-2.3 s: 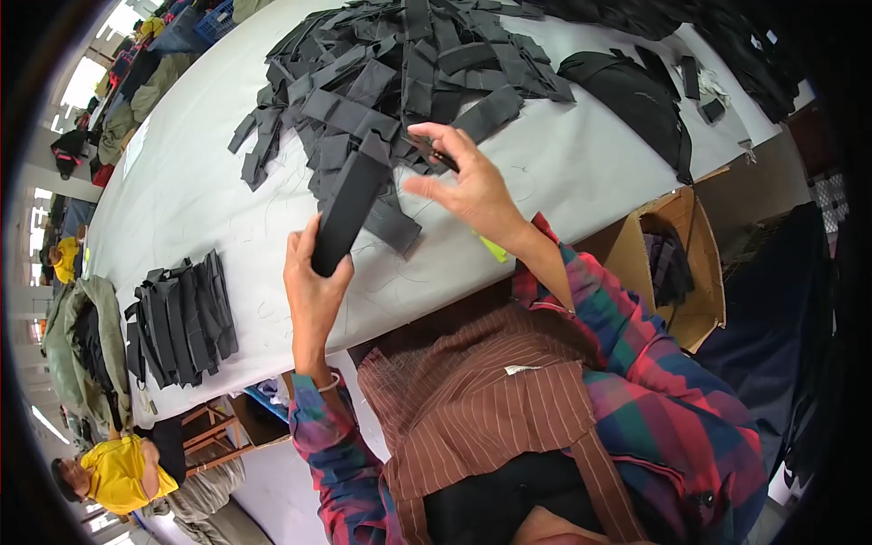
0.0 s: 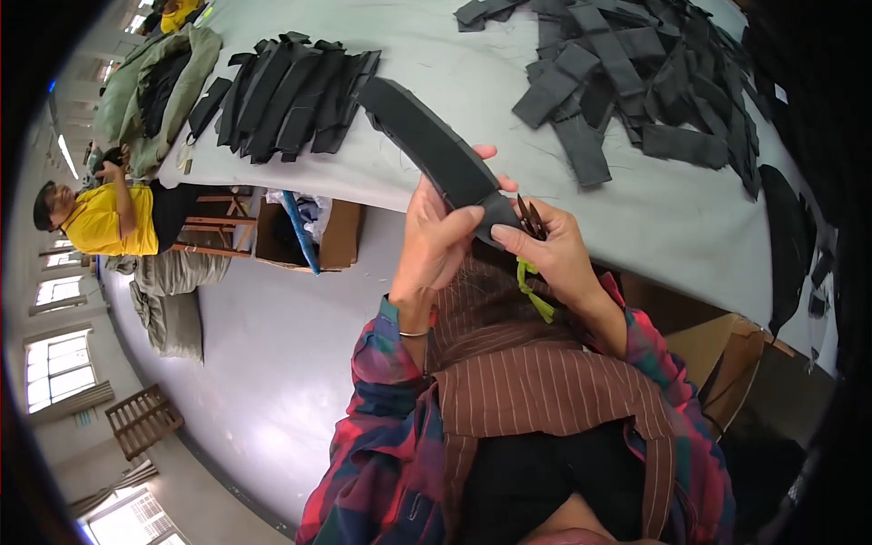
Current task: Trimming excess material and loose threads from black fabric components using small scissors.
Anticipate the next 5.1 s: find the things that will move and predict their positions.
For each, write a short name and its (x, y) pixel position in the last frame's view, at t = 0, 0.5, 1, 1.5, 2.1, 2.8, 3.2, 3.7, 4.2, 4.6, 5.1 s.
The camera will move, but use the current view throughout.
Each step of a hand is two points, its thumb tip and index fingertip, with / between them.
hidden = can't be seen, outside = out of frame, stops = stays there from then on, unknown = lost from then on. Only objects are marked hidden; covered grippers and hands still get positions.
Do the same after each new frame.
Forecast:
black fabric strap piece: (439, 153) (446, 148) (492, 165) (494, 198) (496, 197) (503, 213) (457, 181) (448, 161) (467, 166) (511, 239) (484, 214)
thread snips with green ribbon: (531, 222) (557, 200) (515, 190) (547, 159) (559, 159) (536, 162) (573, 153) (483, 225) (507, 231) (586, 153) (564, 162)
left hand: (481, 206)/(469, 140) (477, 205)/(474, 164) (508, 220)/(505, 190) (504, 244)/(506, 227) (503, 251)/(506, 229) (503, 259)/(511, 243) (467, 227)/(474, 222) (468, 207)/(465, 184) (483, 209)/(483, 187) (480, 271)/(485, 251) (469, 225)/(474, 214)
right hand: (491, 234)/(498, 231) (526, 210)/(527, 191) (506, 191)/(514, 180) (540, 163)/(546, 152) (549, 160)/(556, 152) (534, 164)/(536, 153) (550, 157)/(551, 142) (477, 235)/(476, 215) (510, 221)/(490, 199) (551, 161)/(538, 168) (529, 163)/(536, 149)

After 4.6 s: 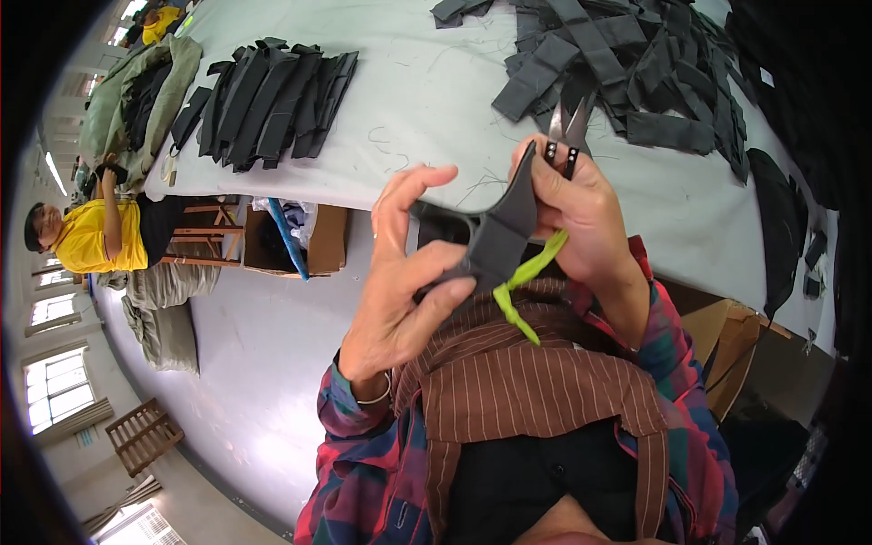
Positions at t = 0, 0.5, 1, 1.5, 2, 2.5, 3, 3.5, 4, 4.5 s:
black fabric strap piece: (490, 234) (464, 211) (450, 213) (455, 208) (460, 200) (457, 175) (433, 181) (450, 183) (449, 171) (448, 155)
thread snips with green ribbon: (564, 142) (543, 153) (493, 212) (484, 195) (496, 187) (533, 171) (515, 198) (527, 227) (530, 207) (526, 244)
left hand: (461, 268)/(465, 248) (449, 223)/(454, 211) (440, 212)/(442, 198) (450, 221)/(447, 207) (458, 214)/(451, 198) (447, 200)/(439, 182) (458, 214)/(432, 184) (462, 213)/(462, 190) (466, 190)/(455, 158) (477, 190)/(469, 158)
right hand: (529, 151)/(515, 159) (507, 156)/(514, 141) (489, 221)/(488, 202) (486, 204)/(486, 183) (488, 193)/(493, 180) (508, 179)/(505, 163) (500, 215)/(497, 190) (512, 224)/(511, 214) (514, 212)/(508, 180) (518, 240)/(504, 227)

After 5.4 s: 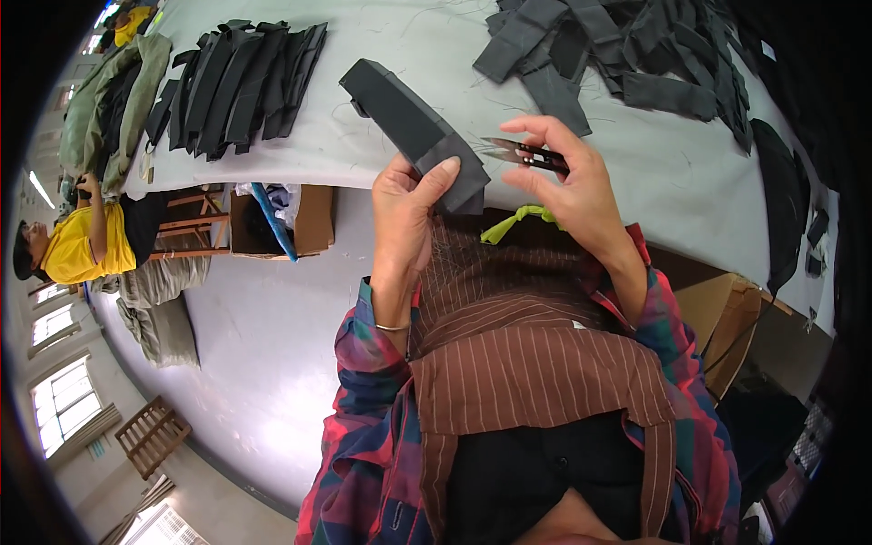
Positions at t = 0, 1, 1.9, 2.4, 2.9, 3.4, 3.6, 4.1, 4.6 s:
black fabric strap piece: (417, 134) (433, 137) (472, 237) (473, 237) (473, 239) (473, 241) (473, 241) (474, 242) (482, 242)
thread snips with green ribbon: (529, 155) (502, 202) (542, 143) (526, 156) (536, 151) (534, 159) (530, 159) (526, 161) (505, 191)
left hand: (454, 163)/(451, 145) (458, 159)/(462, 144) (460, 171)/(488, 160) (457, 175)/(486, 163) (456, 177)/(472, 146) (456, 178)/(481, 167) (457, 179)/(483, 169) (458, 179)/(485, 169) (458, 170)/(471, 140)
right hand: (508, 168)/(510, 135) (502, 192)/(487, 172) (526, 158)/(526, 129) (520, 166)/(519, 146) (528, 160)/(530, 144) (526, 169)/(525, 152) (523, 169)/(522, 152) (521, 170)/(522, 153) (494, 192)/(492, 165)

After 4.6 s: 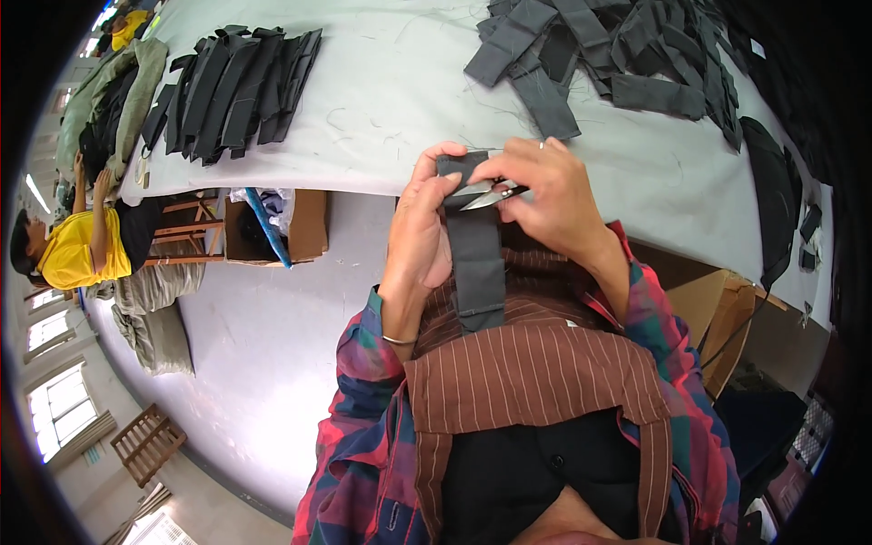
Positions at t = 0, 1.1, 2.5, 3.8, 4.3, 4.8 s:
black fabric strap piece: (474, 243) (452, 239) (459, 247) (453, 206) (449, 201) (459, 178)
thread snips with green ribbon: (496, 192) (499, 206) (455, 216) (470, 301) (519, 188) (511, 212)
left hand: (450, 172)/(463, 143) (409, 169)/(447, 167) (427, 171)/(422, 178) (430, 201)/(456, 196) (456, 213)/(454, 197) (458, 206)/(443, 176)
right hand: (486, 193)/(483, 166) (496, 217)/(495, 198) (462, 222)/(463, 204) (468, 272)/(465, 269) (487, 195)/(488, 201) (488, 211)/(499, 196)

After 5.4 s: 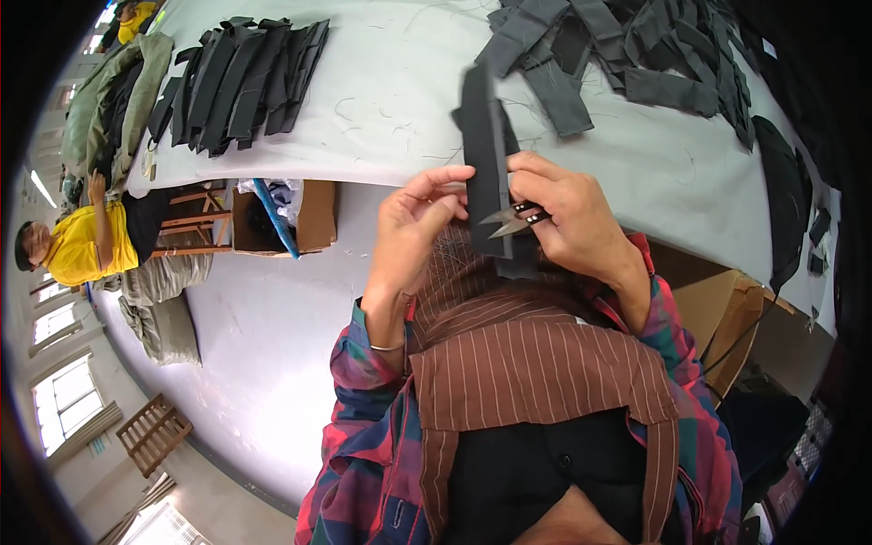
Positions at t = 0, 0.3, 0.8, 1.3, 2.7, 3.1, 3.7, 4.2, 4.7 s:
black fabric strap piece: (488, 166) (463, 161) (449, 171) (429, 157) (434, 160) (463, 202) (459, 224) (448, 233) (446, 240)
thread snips with green ribbon: (518, 218) (504, 237) (516, 214) (538, 171) (523, 158) (512, 149) (499, 134) (517, 144) (515, 149)
left hand: (459, 193)/(464, 164) (475, 166)/(451, 143) (446, 161)/(411, 124) (445, 176)/(377, 112) (433, 154)/(383, 114) (462, 171)/(436, 117) (467, 210)/(461, 144) (456, 227)/(472, 166) (455, 231)/(473, 170)
right hand: (531, 212)/(520, 199) (529, 220)/(518, 210) (515, 205)/(521, 197) (526, 181)/(530, 154) (522, 162)/(512, 151) (517, 153)/(509, 133) (512, 136)/(501, 118) (529, 148)/(517, 132) (525, 152)/(517, 137)

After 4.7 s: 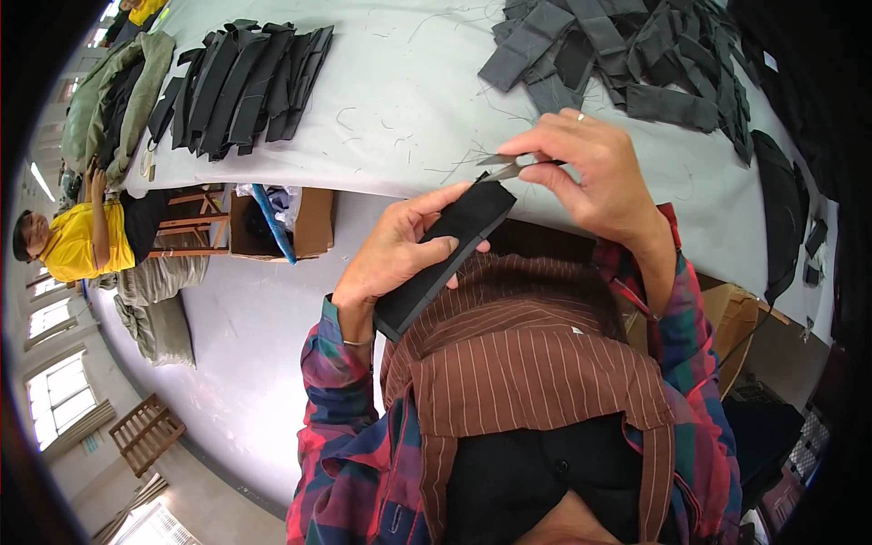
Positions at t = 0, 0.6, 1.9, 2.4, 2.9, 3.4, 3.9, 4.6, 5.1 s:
black fabric strap piece: (444, 253) (475, 247) (486, 245) (474, 239) (471, 233) (477, 231) (479, 229) (464, 221) (468, 220)
thread snips with green ribbon: (515, 165) (508, 157) (548, 159) (503, 254) (521, 193) (502, 201) (504, 195) (531, 194) (527, 195)
left hand: (453, 245)/(472, 184) (482, 226)/(477, 162) (494, 228)/(492, 178) (463, 204)/(458, 166) (464, 220)/(447, 169) (471, 230)/(453, 162) (472, 227)/(452, 182) (449, 222)/(433, 184) (452, 224)/(438, 185)
right hand: (525, 168)/(517, 153) (514, 168)/(511, 151) (516, 172)/(516, 163) (510, 239)/(501, 232) (515, 206)/(515, 185) (506, 204)/(503, 194) (504, 202)/(504, 193) (528, 195)/(527, 192) (524, 196)/(527, 192)

